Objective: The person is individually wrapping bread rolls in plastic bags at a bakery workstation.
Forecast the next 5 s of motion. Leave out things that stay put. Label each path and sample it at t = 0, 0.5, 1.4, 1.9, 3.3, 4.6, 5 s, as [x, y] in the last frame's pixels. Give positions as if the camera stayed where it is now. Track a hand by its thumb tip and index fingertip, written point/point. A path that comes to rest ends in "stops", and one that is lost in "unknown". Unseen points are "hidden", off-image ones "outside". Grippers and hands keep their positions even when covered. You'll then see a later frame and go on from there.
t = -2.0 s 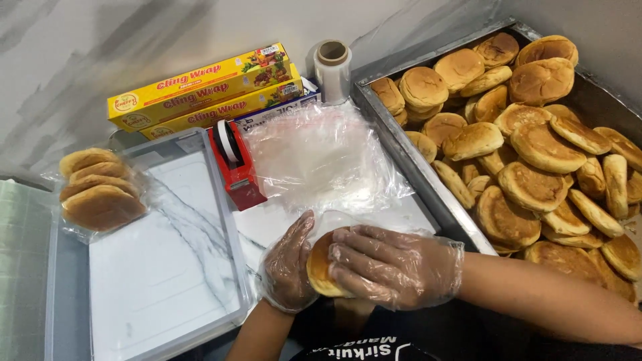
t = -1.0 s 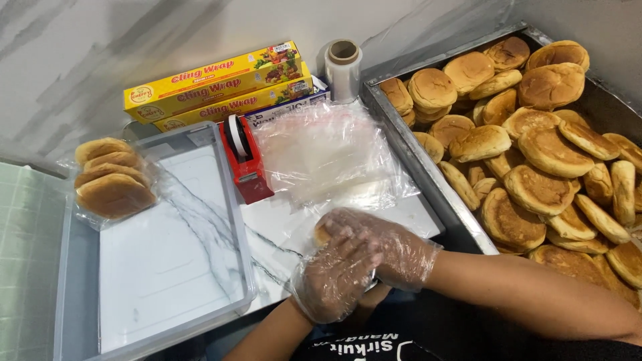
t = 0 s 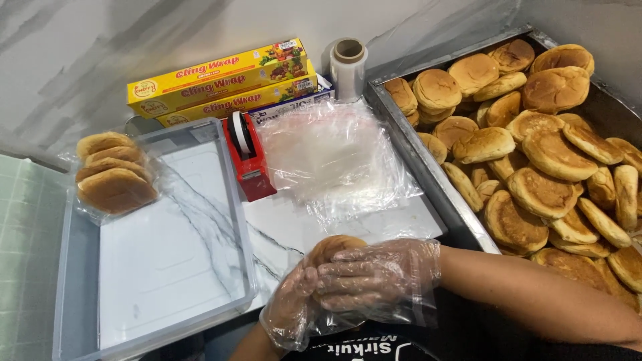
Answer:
golden bread roll: [336, 263] [308, 250] [292, 232] [329, 232] [336, 239] [328, 245] [329, 248]
clear plastic bag: [351, 281] [328, 253] [315, 233] [337, 224] [334, 232] [332, 246] [333, 248]
left hand: [321, 272]/[346, 237] [303, 261]/[303, 225] [300, 245]/[284, 213] [308, 240]/[302, 213] [299, 236]/[315, 222] [302, 271]/[310, 276] [304, 272]/[298, 284]
right hand: [359, 292]/[330, 282] [370, 239]/[359, 237] [372, 195]/[347, 188] [369, 204]/[371, 201] [360, 221]/[353, 210] [354, 233]/[363, 244] [354, 229]/[365, 241]

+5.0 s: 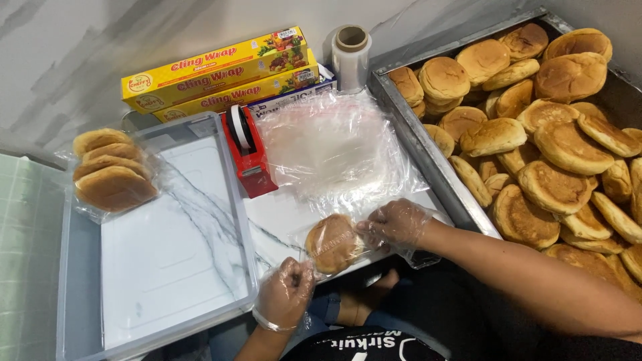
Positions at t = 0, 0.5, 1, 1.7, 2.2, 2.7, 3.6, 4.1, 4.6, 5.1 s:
golden bread roll: [333, 244] [337, 244] [337, 244] [329, 250] [340, 219] [343, 245] [337, 268] [346, 278] [346, 277] [319, 239]
clear plastic bag: [337, 244] [340, 244] [341, 244] [331, 252] [340, 221] [351, 258] [340, 265] [341, 281] [341, 281] [325, 251]
left hand: [308, 269]/[301, 281] [315, 268]/[304, 259] [312, 272]/[325, 251] [306, 265]/[320, 252] [297, 269]/[269, 235] [352, 256]/[356, 234] [342, 274]/[344, 261] [350, 288]/[350, 277] [349, 285]/[350, 273] [323, 245]/[326, 232]
right hand: [358, 225]/[369, 236] [358, 227]/[375, 243] [379, 207]/[387, 212] [346, 274]/[319, 240] [356, 234]/[330, 202] [358, 256]/[341, 247] [361, 205]/[362, 223] [357, 250]/[355, 223] [357, 241]/[347, 227] [348, 264]/[353, 252]

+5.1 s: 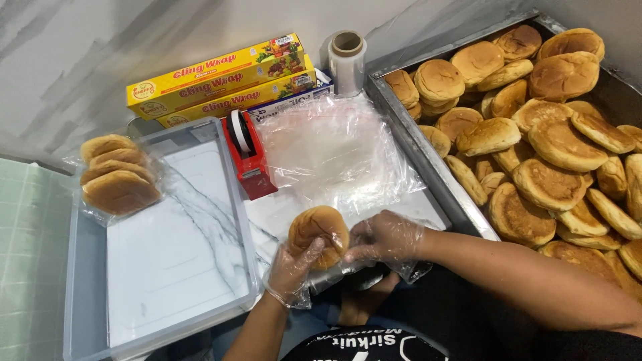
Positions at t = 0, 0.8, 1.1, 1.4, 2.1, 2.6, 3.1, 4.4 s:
golden bread roll: [319, 237] [317, 235] [318, 238] [337, 257] [344, 269] [348, 275] [256, 321] [128, 202]
clear plastic bag: [325, 249] [324, 246] [325, 248] [338, 259] [341, 270] [345, 277] [257, 319] [128, 204]
left hand: [322, 242]/[326, 230] [317, 233]/[321, 226] [324, 244]/[326, 233] [344, 266]/[345, 257] [351, 278]/[352, 267] [352, 280]/[352, 274] [262, 346]/[263, 293] [132, 216]/[104, 185]
right hand: [347, 261]/[352, 250] [353, 268]/[345, 245] [340, 245]/[332, 218] [350, 219]/[346, 218] [352, 237]/[337, 224] [346, 242]/[335, 216] [358, 204]/[350, 198] [365, 190]/[359, 186]

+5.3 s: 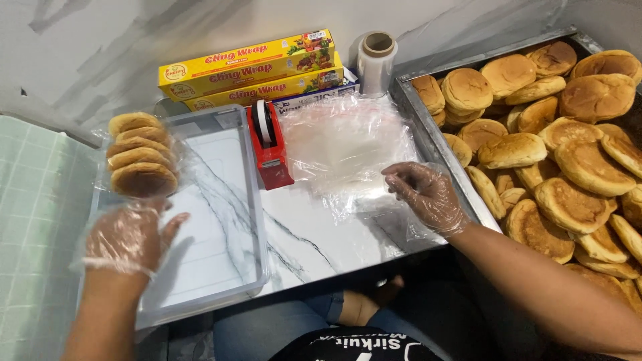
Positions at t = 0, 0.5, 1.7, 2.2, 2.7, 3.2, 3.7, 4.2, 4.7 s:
clear plastic bag: [353, 160] [353, 160] [352, 155] [354, 156] [360, 163] [362, 182] [374, 200] [378, 207] [377, 210]
left hand: [186, 217]/[167, 208] [343, 226]/[351, 217] [347, 209]/[350, 191] [355, 210]/[354, 193] [353, 198]/[350, 191] [340, 199]/[321, 180] [345, 200]/[343, 172] [368, 196]/[360, 185] [364, 192]/[362, 189]
right hand: [389, 182]/[384, 175] [384, 183]/[382, 177] [378, 191]/[376, 182] [380, 188]/[379, 180] [385, 176]/[411, 126] [391, 179]/[395, 146] [403, 169]/[396, 156] [403, 169]/[395, 156] [388, 183]/[384, 171]

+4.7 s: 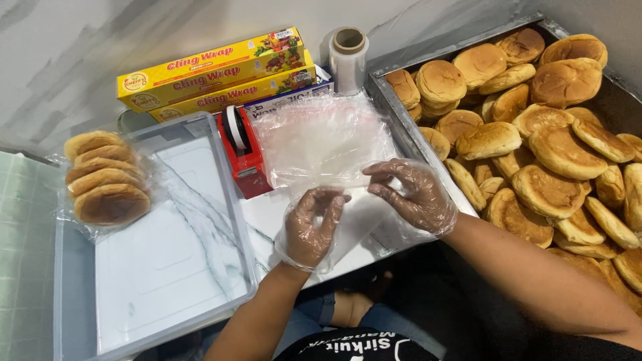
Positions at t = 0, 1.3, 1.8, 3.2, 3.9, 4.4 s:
clear plastic bag: [356, 216] [356, 239] [379, 256] [369, 220] [355, 222] [344, 206]
left hand: [344, 195]/[341, 193] [332, 216]/[337, 215] [326, 215]/[340, 210] [380, 226]/[371, 193] [357, 224]/[366, 213] [380, 247]/[387, 238]
right hand: [367, 185]/[362, 173] [368, 195]/[364, 171] [379, 190]/[375, 161] [377, 182]/[366, 168] [347, 226]/[340, 205] [354, 245]/[327, 206]

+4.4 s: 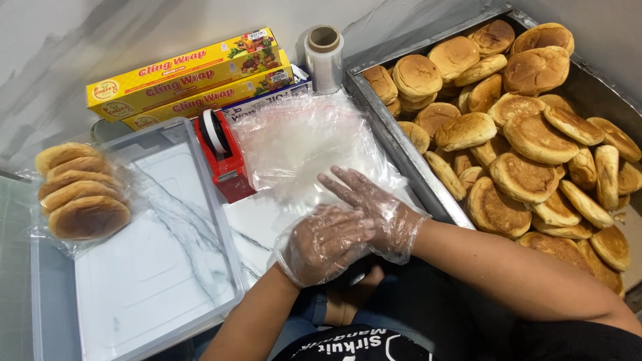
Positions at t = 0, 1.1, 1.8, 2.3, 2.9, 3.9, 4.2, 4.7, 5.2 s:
clear plastic bag: [326, 206] [337, 201] [335, 204] [329, 205] [322, 204] [341, 208] [351, 209] [356, 207] [356, 216]
golden bread roll: [574, 125] [586, 130] [579, 90] [402, 189] [357, 202] [342, 199] [343, 191] [347, 202] [343, 216]
left hand: [363, 244]/[370, 235] [328, 210]/[335, 184] [322, 209]/[330, 186] [315, 208]/[320, 183] [317, 213]/[322, 182] [369, 257]/[386, 222] [351, 269]/[362, 226] [311, 195]/[297, 168] [326, 193]/[328, 178]
right hand: [339, 244]/[310, 207] [539, 121]/[583, 79] [582, 95]/[591, 91] [426, 195]/[400, 190] [376, 216]/[346, 205] [348, 225]/[325, 208] [365, 222]/[335, 202] [362, 218]/[335, 215] [363, 230]/[332, 227]

